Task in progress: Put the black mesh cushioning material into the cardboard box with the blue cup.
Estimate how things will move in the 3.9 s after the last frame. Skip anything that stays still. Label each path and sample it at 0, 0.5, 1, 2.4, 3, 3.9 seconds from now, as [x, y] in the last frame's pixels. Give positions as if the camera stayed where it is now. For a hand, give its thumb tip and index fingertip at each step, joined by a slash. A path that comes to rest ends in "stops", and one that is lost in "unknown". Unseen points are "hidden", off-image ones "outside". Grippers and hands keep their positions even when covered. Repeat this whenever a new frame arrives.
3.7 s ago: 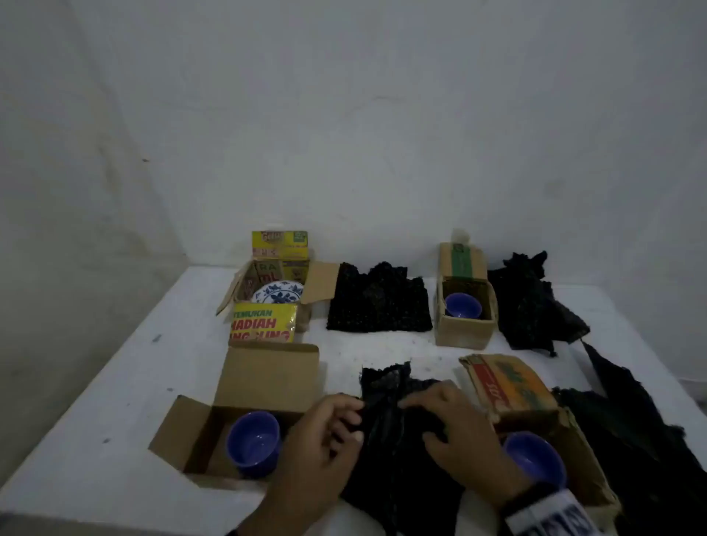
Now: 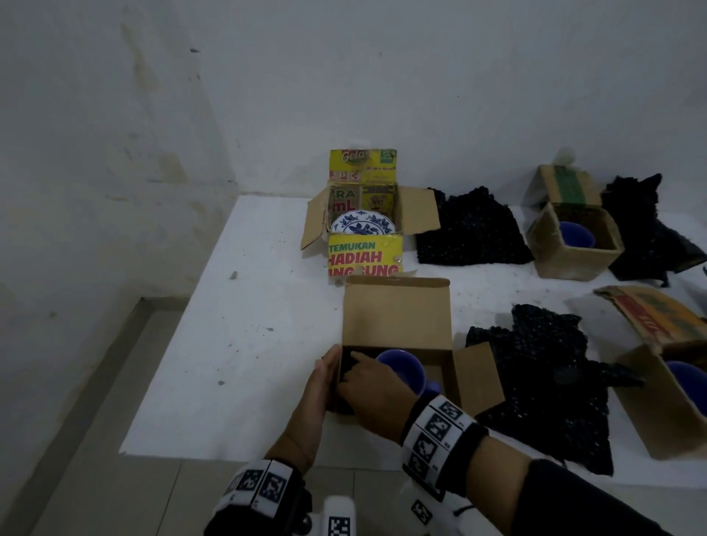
black mesh cushioning piece: hidden hidden [346, 383] [368, 395] [368, 395] hidden
black mesh cushioning piece: [580, 376] [580, 376] [580, 376] [592, 336] [423, 338] [352, 380]

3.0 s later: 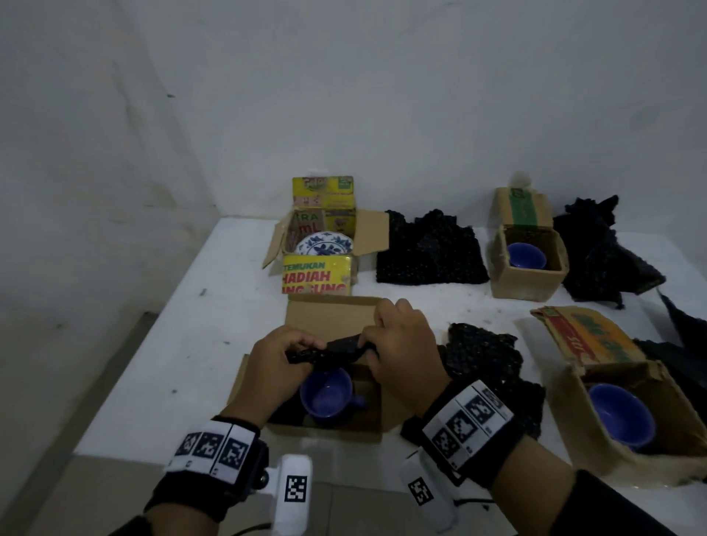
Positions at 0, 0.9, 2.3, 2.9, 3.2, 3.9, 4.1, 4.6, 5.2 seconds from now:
black mesh cushioning piece: [335, 353] [285, 392] [284, 387] [274, 400] [276, 398] [286, 391] stops
black mesh cushioning piece: [486, 362] [486, 362] [486, 362] [486, 362] [486, 362] [448, 367] [474, 369] [456, 364] [465, 322]
left hand: [306, 367]/[323, 349] [267, 390]/[272, 361] [261, 385]/[276, 365] [263, 387]/[273, 364] [262, 385]/[274, 363] [454, 370]/[451, 326] [487, 376]/[489, 326] [469, 367]/[472, 340] [475, 315]/[483, 309]
right hand: [373, 354]/[371, 355] [278, 410]/[297, 400] [286, 419]/[293, 387] [278, 402]/[282, 391] [277, 403]/[290, 392] [463, 365]/[457, 332] [486, 397]/[487, 329] [492, 365]/[485, 363] [487, 313]/[490, 301]

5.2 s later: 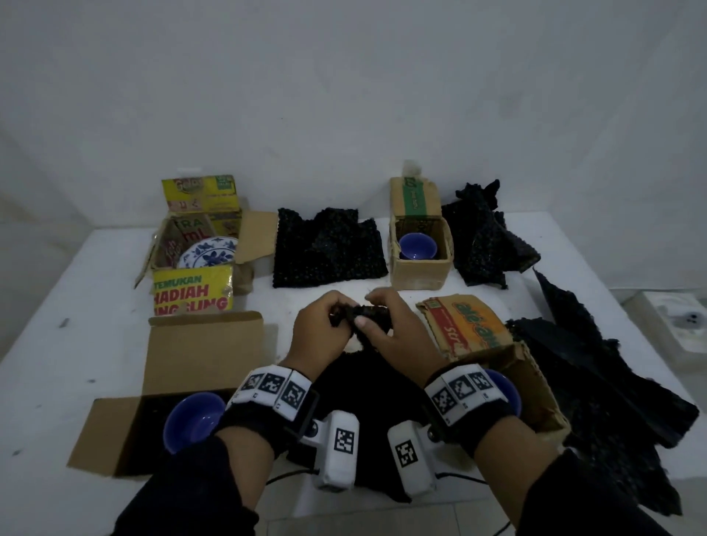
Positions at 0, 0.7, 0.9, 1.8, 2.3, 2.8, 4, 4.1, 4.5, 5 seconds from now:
black mesh cushioning piece: [360, 320] [239, 315] [227, 355] [254, 433] hidden hidden hidden hidden hidden hidden
black mesh cushioning piece: hidden [383, 377] [383, 377] [383, 377] [383, 377] [383, 377] [355, 378] [352, 376] [354, 349] [338, 313]
left hand: [350, 318]/[356, 313] [228, 304]/[224, 304] [211, 349]/[214, 342] [149, 432]/[149, 387] [74, 442]/[136, 392] [77, 447]/[127, 396] [341, 383]/[340, 339] [333, 381]/[335, 343] [327, 341]/[335, 336] [313, 340]/[316, 308]
right hand: [357, 316]/[362, 303] [229, 337]/[224, 310] [226, 375]/[213, 353] [235, 414]/[239, 412] [173, 450]/[207, 385] [186, 429]/[224, 413] [366, 402]/[359, 342] [368, 397]/[358, 346] [368, 353]/[375, 335] [371, 313]/[352, 302]

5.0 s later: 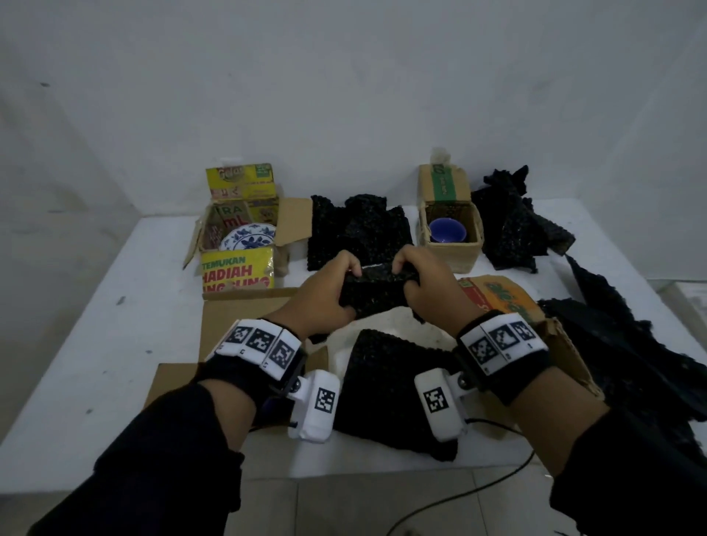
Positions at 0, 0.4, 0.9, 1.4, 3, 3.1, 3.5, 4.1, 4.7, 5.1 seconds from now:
black mesh cushioning piece: [376, 290] [290, 329] [250, 416] [239, 424] [208, 417] [197, 418] [201, 420] [239, 422] stops
left hand: [357, 311]/[360, 280] [245, 317]/[273, 312] [216, 418]/[243, 407] [208, 417]/[232, 392] unknown
right hand: [411, 286]/[395, 275] [315, 334]/[312, 316] [287, 420]/[277, 412] [283, 428]/[288, 434] [185, 421]/[223, 436] [184, 419]/[206, 425] [171, 424]/[187, 426] [229, 397]/[272, 372] [247, 406]/[260, 368] [402, 367]/[411, 338]

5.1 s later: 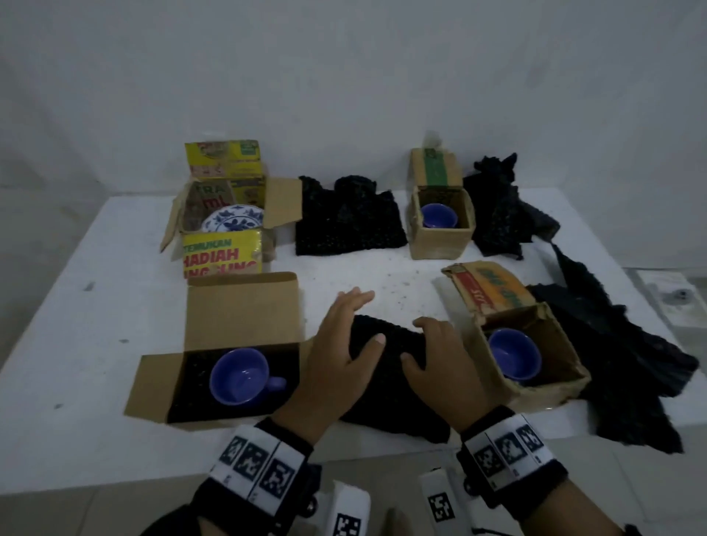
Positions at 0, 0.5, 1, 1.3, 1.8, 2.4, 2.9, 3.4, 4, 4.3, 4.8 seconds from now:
square black mesh cushioning sheet: [392, 378] [401, 374] [412, 362] [406, 309] [238, 349] [229, 378] [234, 378] [233, 381] [229, 383] stops
left hand: [384, 332]/[379, 293] [379, 365]/[350, 330] [399, 347]/[388, 338] [374, 292]/[359, 270] [205, 321]/[188, 320] [213, 364]/[189, 328] [157, 361]/[172, 337] [158, 361]/[186, 344] [158, 360]/[186, 343] [158, 358]/[186, 340] [167, 358]/[192, 339]
right hand: [402, 352]/[411, 324] [419, 368]/[445, 323] [426, 339]/[434, 339] [438, 267]/[442, 254] [281, 292]/[301, 282] [222, 382]/[236, 333] [207, 404]/[238, 351] [221, 408]/[242, 349] [197, 402]/[235, 361] [197, 399]/[234, 364] [205, 386]/[235, 348]

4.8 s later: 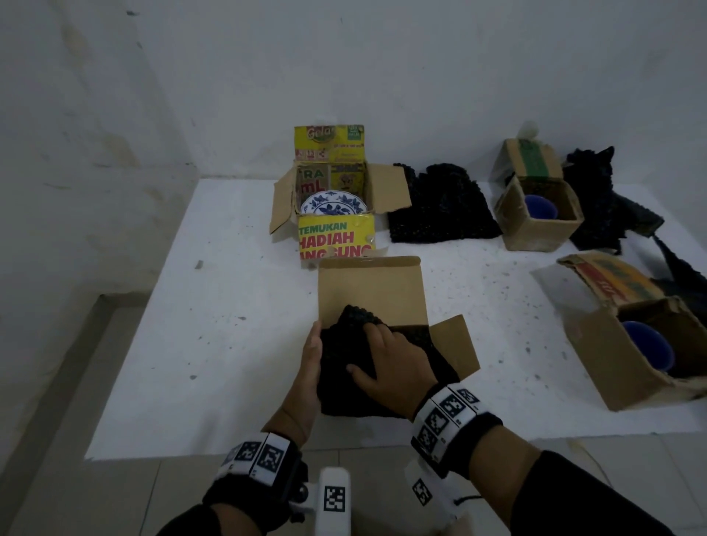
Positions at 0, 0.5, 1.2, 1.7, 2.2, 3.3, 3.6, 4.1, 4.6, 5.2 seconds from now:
right hand: [346, 363]/[363, 328] [344, 380]/[360, 338] [340, 373]/[345, 351] [354, 387]/[335, 352] [351, 391]/[325, 358] [398, 404]/[372, 370] [379, 375]/[356, 360] [357, 403]/[353, 396] [427, 393]/[383, 356] [373, 376]/[398, 332]

